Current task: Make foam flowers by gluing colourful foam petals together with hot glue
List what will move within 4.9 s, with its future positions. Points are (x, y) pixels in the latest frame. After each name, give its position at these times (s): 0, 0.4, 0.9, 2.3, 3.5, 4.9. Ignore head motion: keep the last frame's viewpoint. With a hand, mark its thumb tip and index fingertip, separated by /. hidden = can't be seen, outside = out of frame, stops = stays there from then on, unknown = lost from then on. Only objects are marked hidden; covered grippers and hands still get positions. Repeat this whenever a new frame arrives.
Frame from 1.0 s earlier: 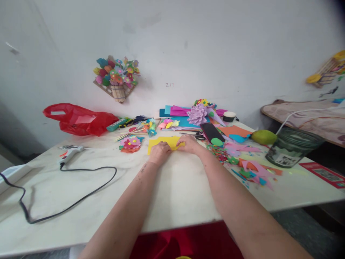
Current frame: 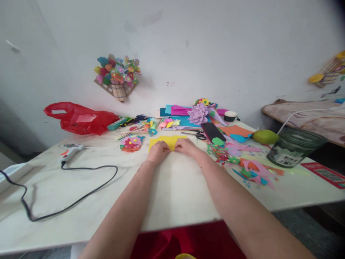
left hand: (169, 150)/(169, 151) (168, 150)/(168, 151) (168, 149)/(168, 151) (167, 148)/(165, 148) (168, 148)/(166, 146) (178, 153)/(178, 154)
right hand: (175, 149)/(175, 150) (175, 149)/(175, 150) (174, 149)/(176, 150) (172, 149)/(177, 150) (180, 149)/(184, 150) unknown

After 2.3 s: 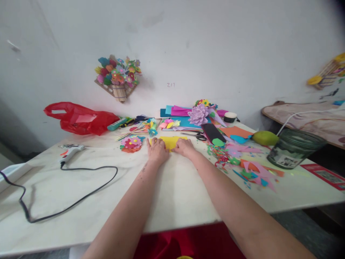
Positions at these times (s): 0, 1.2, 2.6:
left hand: (167, 149)/(166, 149) (168, 149)/(166, 147) (178, 154)/(178, 155)
right hand: (172, 149)/(177, 151) (180, 149)/(184, 151) unknown

